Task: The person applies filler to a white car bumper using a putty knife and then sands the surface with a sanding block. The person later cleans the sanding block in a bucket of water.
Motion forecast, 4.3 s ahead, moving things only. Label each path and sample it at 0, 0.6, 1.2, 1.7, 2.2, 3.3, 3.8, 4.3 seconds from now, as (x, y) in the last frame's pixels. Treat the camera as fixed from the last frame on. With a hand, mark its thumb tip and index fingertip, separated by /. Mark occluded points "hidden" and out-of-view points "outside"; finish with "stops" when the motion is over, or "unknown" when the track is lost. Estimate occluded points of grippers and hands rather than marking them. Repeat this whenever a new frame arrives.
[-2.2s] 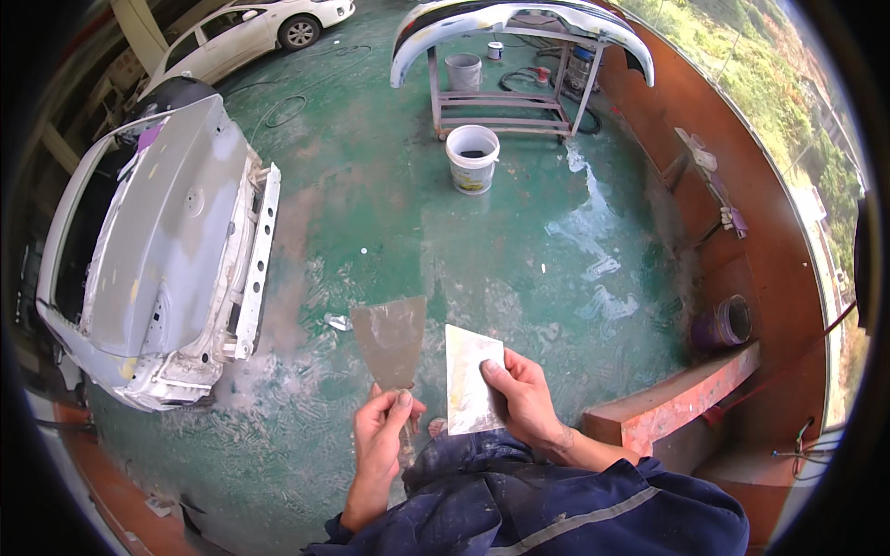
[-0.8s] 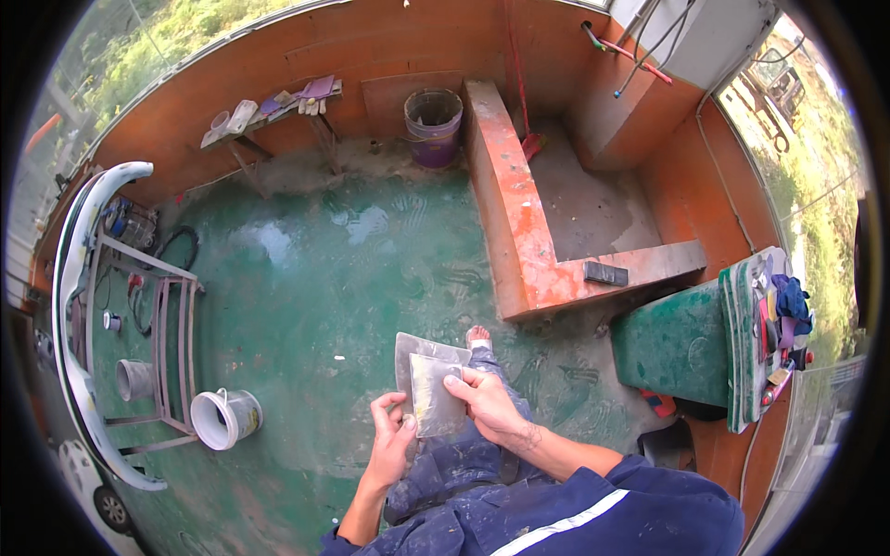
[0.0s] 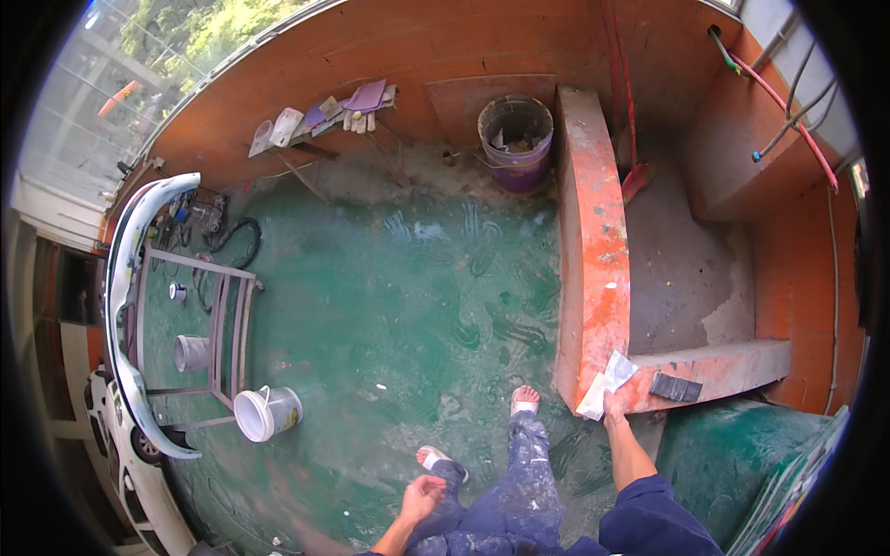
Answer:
wide putty knife with handle: (616, 373) (524, 414) hidden hidden hidden hidden hidden hidden
rectangular metal filler spreader: (595, 398) (328, 419) (263, 374) (276, 316) (256, 282) (254, 265) (235, 260) (203, 304)
purple sandpaper sheet with torn edge: (366, 95) (366, 95) (366, 95) (366, 93) (405, 107) (386, 107) (309, 144) (234, 291)
left hand: (441, 487)/(440, 483) (320, 427)/(325, 424) (247, 395)/(249, 398) (254, 329)/(260, 338) (240, 290)/(245, 297) (239, 275)/(243, 277) (232, 255)/(244, 242) (190, 297)/(200, 291)
right hand: (602, 390)/(601, 387) (339, 405)/(351, 413) (357, 138)/(366, 132) (366, 91)/(372, 93) (419, 101)/(423, 105) (383, 87)/(386, 86) (283, 114)/(286, 114) (183, 251)/(183, 248)

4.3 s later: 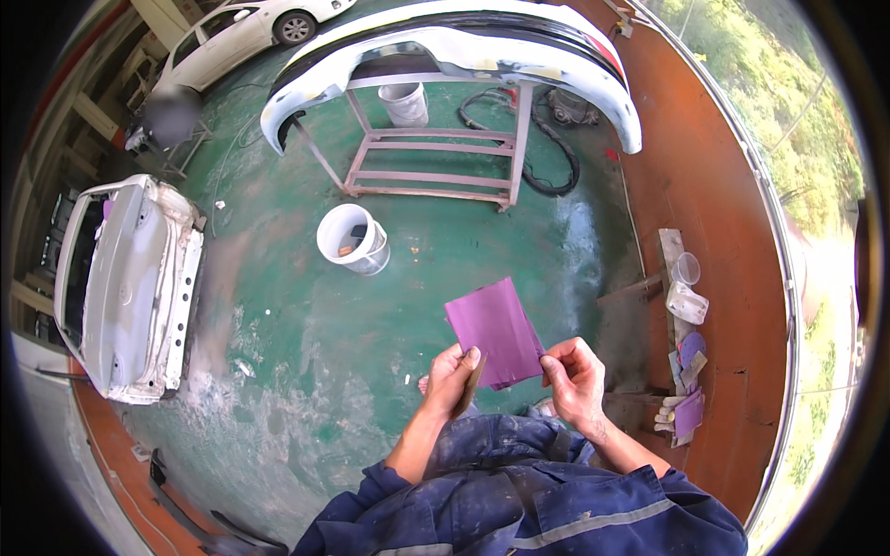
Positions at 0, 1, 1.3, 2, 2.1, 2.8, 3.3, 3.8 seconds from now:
rectangular metal filler spreader: (469, 389) (521, 423) (535, 415) (562, 398) (549, 406) (375, 435) (370, 415) (359, 382)
purple sandpaper sheet with torn edge: (494, 334) (525, 360) (588, 375) (688, 406) (688, 406) hidden hidden hidden
purple sandpaper sheet: hidden (648, 346) (643, 452) (658, 422) (649, 389) (362, 397) (362, 394) (346, 358)
white plastic water bucket: (352, 239) (352, 239) (352, 239) (352, 239) (352, 239) (352, 239) (352, 239) (364, 297)
left hand: (477, 350)/(488, 349) (542, 376)/(541, 383) (621, 395)/(617, 399) (582, 382)/(574, 390) (573, 386)/(567, 385) (358, 411)/(364, 410) (362, 403)/(366, 402) (348, 367)/(351, 364)
right hand: (545, 359)/(551, 361) (675, 366)/(671, 358) (669, 421)/(662, 404) (663, 419)/(660, 419) (647, 397)/(648, 394) (403, 329)/(402, 317) (355, 258)/(359, 255) (387, 323)/(390, 316)

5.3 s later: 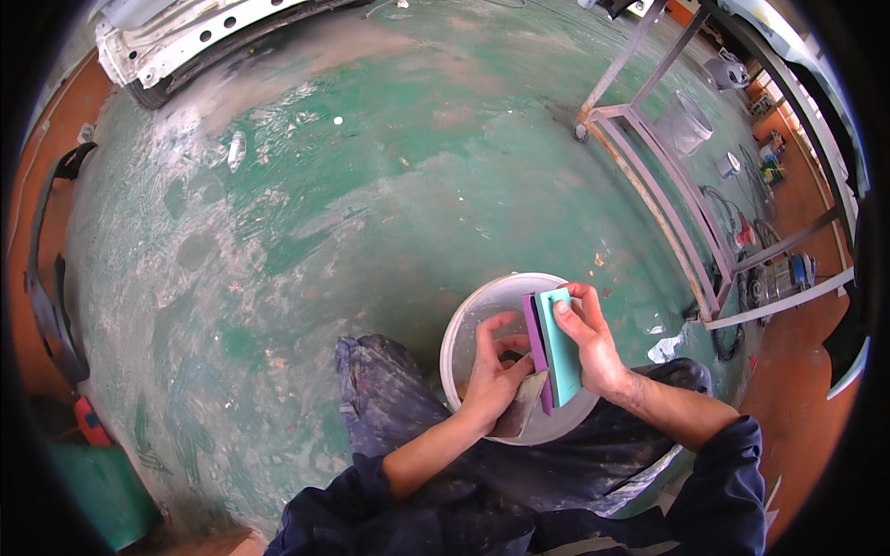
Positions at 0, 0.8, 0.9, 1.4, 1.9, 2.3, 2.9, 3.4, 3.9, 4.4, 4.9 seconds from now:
rectangular metal filler spreader: (520, 406) (486, 403) (463, 385) (406, 391) (511, 341) (504, 338) hidden hidden (487, 357) (491, 364) hidden
purple sandpaper sheet: (537, 353) (536, 340) (533, 339) (530, 345) (528, 352) (526, 357) (504, 358) (501, 362) (503, 353) (502, 342) (494, 360)
teal and black sanding block: (559, 346) (551, 337) (547, 334) (551, 342) (555, 351) (535, 342) (520, 352) (517, 359) (518, 350) (519, 339) (513, 357)
left hand: (529, 347)/(515, 318) (512, 329)/(515, 324) (459, 313)/(455, 312) (399, 394)/(400, 371) (501, 355)/(509, 323) (473, 305)/(518, 303) (467, 302)/(519, 299) (462, 302)/(515, 300) (450, 311)/(506, 308) (450, 318)/(513, 315) (453, 313)/(515, 311)
right hand: (560, 302)/(558, 293) (531, 312)/(529, 288) (524, 315)/(526, 290) (484, 362)/(480, 342) (563, 371)/(534, 328) (520, 344)/(527, 299) (508, 331)/(519, 300) (503, 339)/(517, 304) (501, 330)/(516, 298) (502, 314)/(520, 283) (493, 339)/(513, 301)

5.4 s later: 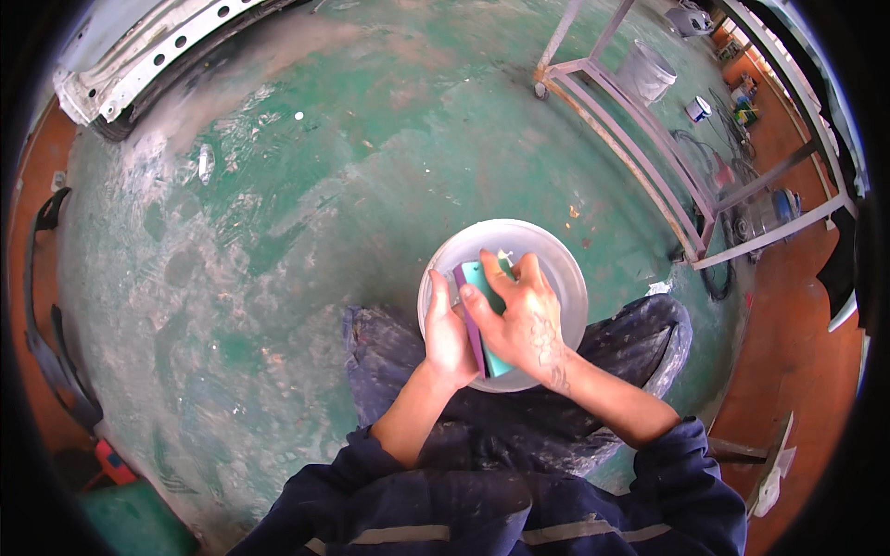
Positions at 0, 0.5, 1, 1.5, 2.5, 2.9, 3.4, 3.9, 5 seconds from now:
rectangular metal filler spreader: hidden hidden hidden hidden (444, 307) (446, 313) (449, 319) (451, 326) (466, 291)
purple sandpaper sheet: (469, 321) (474, 335) (465, 345) (469, 295) (462, 290) (448, 337) (453, 338) (466, 315) (452, 364)
teal and black sanding block: (488, 317) (492, 329) (483, 338) (487, 290) (481, 282) (468, 329) (473, 332) (487, 310) (472, 357)
left hand: (428, 272)/(501, 264) (438, 272)/(509, 271) (423, 279)/(488, 268) (427, 281)/(491, 271) (410, 303)/(445, 271) (413, 306)/(446, 281) (419, 309)/(450, 288) (430, 315)/(458, 296) (418, 322)/(446, 305)
right hand: (472, 294)/(489, 256) (475, 301)/(494, 261) (460, 320)/(477, 277) (469, 268)/(489, 233) (459, 265)/(480, 233) (447, 306)/(466, 266) (453, 308)/(474, 269) (465, 293)/(487, 255) (450, 339)/(469, 292)

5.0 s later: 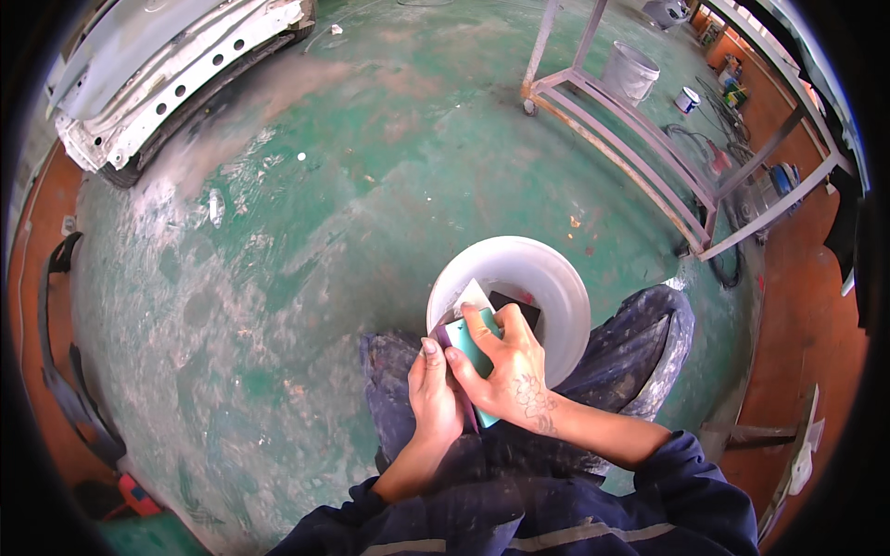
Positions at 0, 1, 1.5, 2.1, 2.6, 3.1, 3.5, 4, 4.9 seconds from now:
rectangular metal filler spreader: (466, 311) hidden hidden (449, 361) (447, 360) (450, 360) (443, 360) (461, 360) (449, 361)
purple sandpaper sheet: (458, 379) (456, 381) (457, 383) (472, 366) (466, 357) (463, 343) (466, 349) (482, 321) (480, 362)
teal and black sanding block: (476, 371) (474, 371) (474, 372) (488, 355) (482, 345) (482, 334) (486, 342) (500, 316) (500, 352)
left hand: (423, 344)/(450, 326) (406, 338)/(469, 311) (403, 337)/(461, 310) (401, 341)/(456, 309) (397, 350)/(449, 312) (412, 339)/(455, 309) (445, 378)/(454, 315) (456, 381)/(469, 321) (449, 368)/(461, 310)
right hand: (454, 356)/(467, 311) (450, 353)/(464, 312) (451, 359)/(463, 317) (467, 346)/(475, 305) (461, 333)/(473, 292) (460, 320)/(473, 278) (465, 330)/(481, 292) (479, 302)/(494, 269) (476, 337)/(492, 296)

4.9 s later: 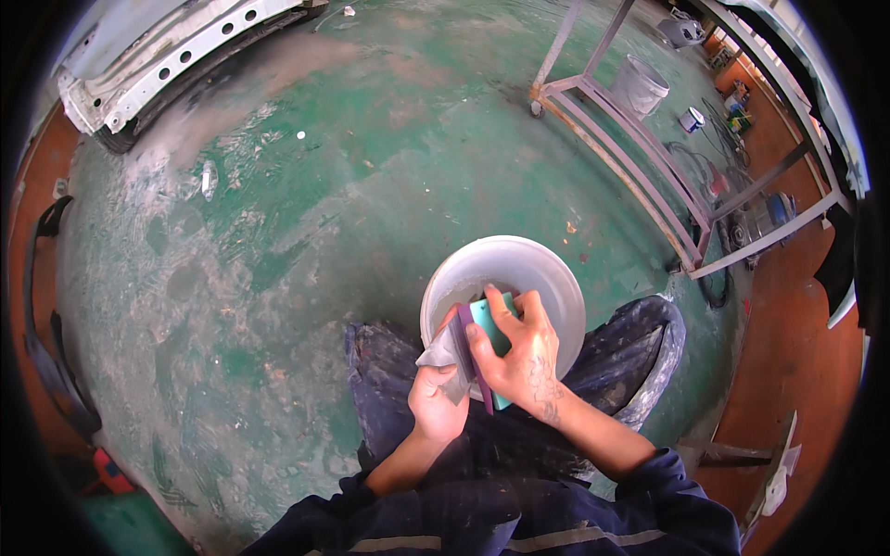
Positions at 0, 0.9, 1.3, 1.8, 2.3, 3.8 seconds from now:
rectangular metal filler spreader: (445, 356) (451, 356) (449, 359) (446, 360) (451, 371) (444, 374)
purple sandpaper sheet: (476, 359) (469, 325) (471, 348) (463, 343) (470, 344) (469, 361)
teal and black sanding block: (496, 350) (488, 320) (492, 340) (484, 334) (490, 333) (489, 349)
left hand: (445, 363)/(460, 305) (418, 332)/(461, 302) (421, 349)/(458, 301) (402, 356)/(443, 305) (427, 369)/(449, 310) (431, 376)/(457, 318)
right hand: (474, 333)/(493, 293) (470, 302)/(489, 266) (472, 325)/(493, 283) (462, 321)/(484, 276) (474, 314)/(492, 272) (465, 335)/(482, 292)

